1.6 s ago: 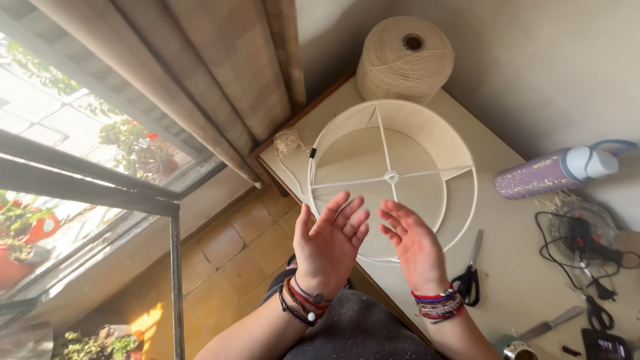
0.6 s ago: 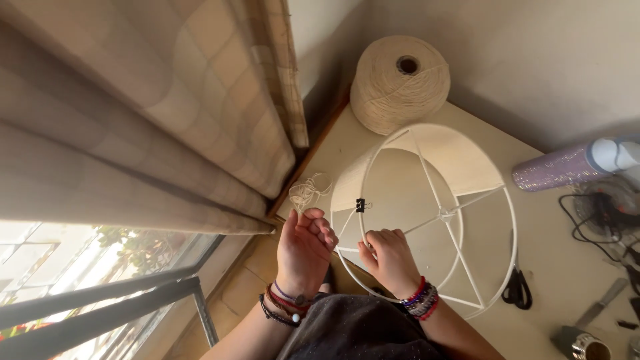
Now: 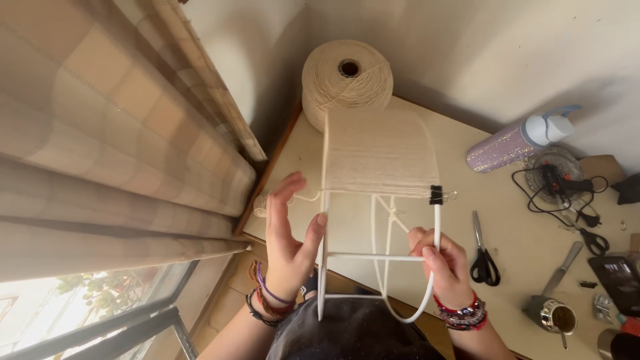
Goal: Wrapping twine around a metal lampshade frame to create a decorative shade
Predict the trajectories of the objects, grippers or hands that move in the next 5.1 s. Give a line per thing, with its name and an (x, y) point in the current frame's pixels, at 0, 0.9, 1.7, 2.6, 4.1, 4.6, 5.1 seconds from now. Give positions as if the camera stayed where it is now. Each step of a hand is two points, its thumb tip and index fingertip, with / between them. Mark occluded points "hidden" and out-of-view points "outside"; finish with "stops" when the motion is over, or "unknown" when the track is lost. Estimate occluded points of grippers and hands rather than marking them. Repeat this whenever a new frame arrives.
white wire lampshade frame partly wrapped in twine: (380, 205) (399, 211) (391, 209) (402, 223) (396, 217) (405, 225) (415, 229)
black binder clip: (437, 195) (457, 211) (416, 222) hidden (421, 226) stops
left hand: (320, 216)/(305, 185) (352, 233)/(345, 233) (349, 248)/(344, 250) (351, 257)/(345, 257) (350, 253)/(357, 258) (358, 271)/(351, 275) (397, 288)/(404, 298)
right hand: (426, 248)/(416, 259) (476, 205)/(447, 231) (416, 225)/(417, 232) (449, 259)/(436, 269) (448, 252)/(439, 241) (480, 233)/(472, 240) (422, 317)/(406, 315)

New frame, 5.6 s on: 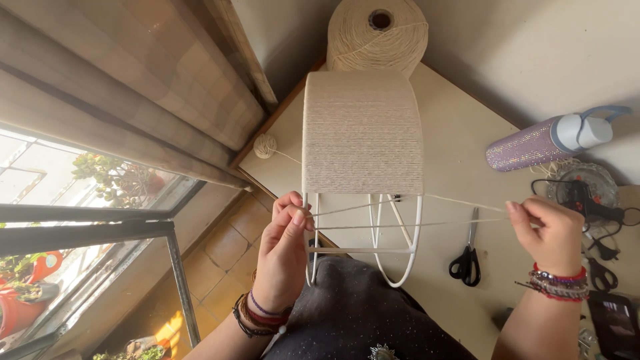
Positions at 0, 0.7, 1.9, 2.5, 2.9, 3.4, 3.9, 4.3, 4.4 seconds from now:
left hand: (300, 216)/(309, 229) (294, 220)/(303, 232) (295, 224)/(306, 236) (284, 202)/(290, 214) (297, 206)/(294, 204) (375, 209)/(371, 216) (283, 179)/(294, 180) (290, 190)/(277, 162) (299, 192)/(312, 179)
right hand: (512, 202)/(528, 228) (389, 198)/(400, 189) (435, 184)/(434, 194) (413, 220)/(409, 238) (414, 224)/(413, 241) (399, 230)/(368, 203) (404, 233)/(375, 219) (413, 209)/(407, 218) (412, 209)/(409, 220)

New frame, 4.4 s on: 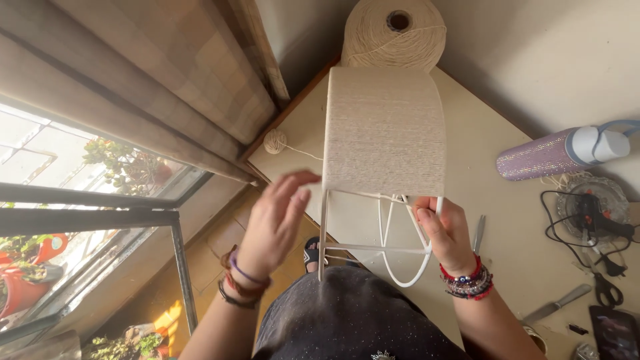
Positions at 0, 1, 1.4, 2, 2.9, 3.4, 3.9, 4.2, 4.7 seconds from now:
left hand: (309, 187)/(322, 175) (359, 216)/(361, 237) (351, 220)/(354, 238) (339, 216)/(340, 239) (352, 218)/(351, 241) (352, 217)/(351, 239) (351, 217)/(347, 239) (344, 215)/(343, 237) (353, 217)/(352, 238)
right hand: (420, 211)/(417, 222) (354, 244)/(350, 235) (466, 242)/(462, 246) (504, 224)/(515, 240) (422, 204)/(418, 189) (456, 218)/(460, 220) (406, 203)/(401, 189) (479, 201)/(483, 196) (412, 211)/(406, 192)

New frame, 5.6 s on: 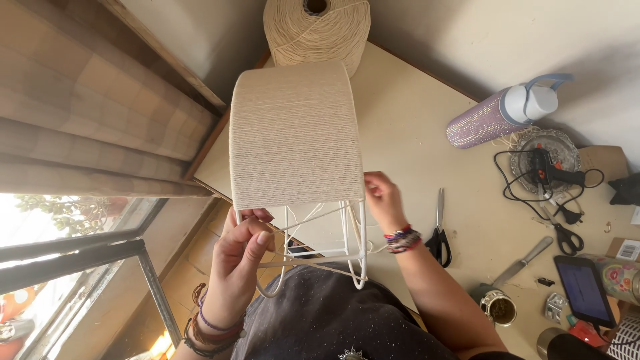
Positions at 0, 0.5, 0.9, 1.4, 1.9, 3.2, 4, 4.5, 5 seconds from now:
white wire lampshade frame partly wrapped in twine: (299, 177) (298, 177) (297, 181) (309, 181) (311, 179) (300, 185) (291, 189) (291, 187) (304, 184)
left hand: (264, 234)/(273, 253) (263, 231)/(272, 250) (259, 240)/(273, 247) (212, 218)/(219, 233) (236, 206)/(233, 208) (237, 220)/(230, 225) (242, 237)/(253, 256) (223, 240)/(235, 249) (222, 217)/(228, 226)
right hand: (359, 184)/(358, 179) (412, 197)/(415, 203) (385, 205)/(370, 201) (353, 226)/(347, 247) (353, 228)/(347, 250) (398, 194)/(388, 199) (367, 255)/(362, 247) (372, 224)/(366, 208) (353, 224)/(352, 244)

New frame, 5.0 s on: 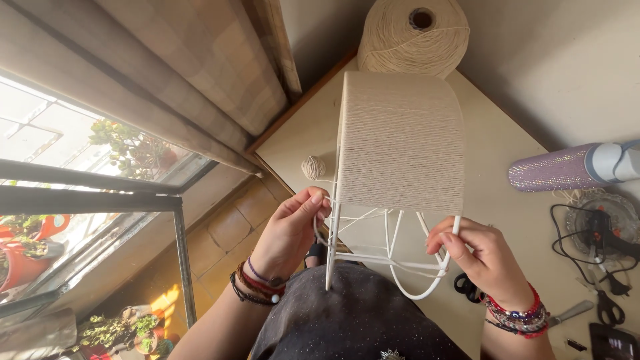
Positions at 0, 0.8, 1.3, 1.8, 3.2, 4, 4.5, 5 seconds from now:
white wire lampshade frame partly wrapped in twine: (399, 185) (392, 181) (384, 180) (389, 182) (395, 182) (406, 179) (399, 179) (399, 167)
black binder clip: hidden hidden hidden (458, 202) (462, 211) (470, 208) (459, 206) (459, 177)
small ball of cream twine: (314, 168) (314, 168) hidden hidden hidden (321, 171) (434, 208) (483, 215)
left hand: (319, 196)/(324, 206) (360, 219)/(360, 232) (350, 213)/(357, 226) (349, 212)/(352, 230) (351, 206)/(357, 221) (312, 185)/(326, 163) (434, 225)/(451, 187) (357, 165)/(374, 173)
right hand: (446, 235)/(433, 254) (475, 210)/(452, 218) (419, 212)/(413, 197) (467, 210)/(469, 210) (484, 225)/(473, 220) (462, 238)/(445, 240) (456, 214)/(472, 189) (486, 226)/(481, 196)

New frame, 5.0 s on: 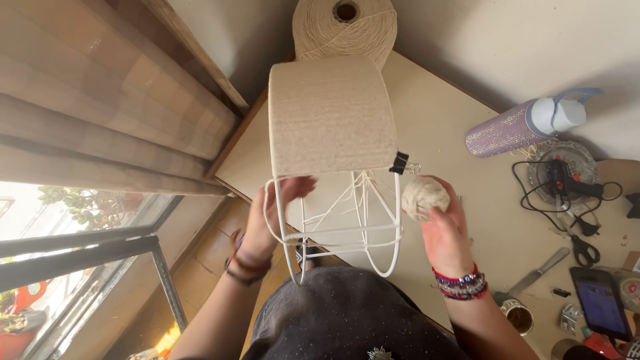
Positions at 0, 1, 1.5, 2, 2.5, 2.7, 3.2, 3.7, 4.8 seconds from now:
white wire lampshade frame partly wrapped in twine: (335, 168) (359, 141) stops
black binder clip: (400, 163) (421, 105) stops
small ball of cream twine: (424, 198) (459, 234) (458, 292) (396, 296) (256, 220) (281, 173) (428, 117) (428, 130) (516, 266)
left hand: (291, 176)/(314, 178) (304, 206)/(305, 200) (410, 313)/(419, 285) (209, 261)/(222, 272) (264, 230)/(265, 202) (294, 184)/(289, 157) (410, 105)/(417, 106) (399, 130)/(402, 135) (308, 308)/(317, 284)
right hand: (432, 207)/(426, 176) (463, 250)/(465, 210) (462, 334)/(455, 257) (393, 333)/(401, 263) (297, 271)/(287, 251) (401, 249)/(397, 244) (425, 133)/(431, 90) (417, 147)/(434, 110) (531, 288)/(521, 236)

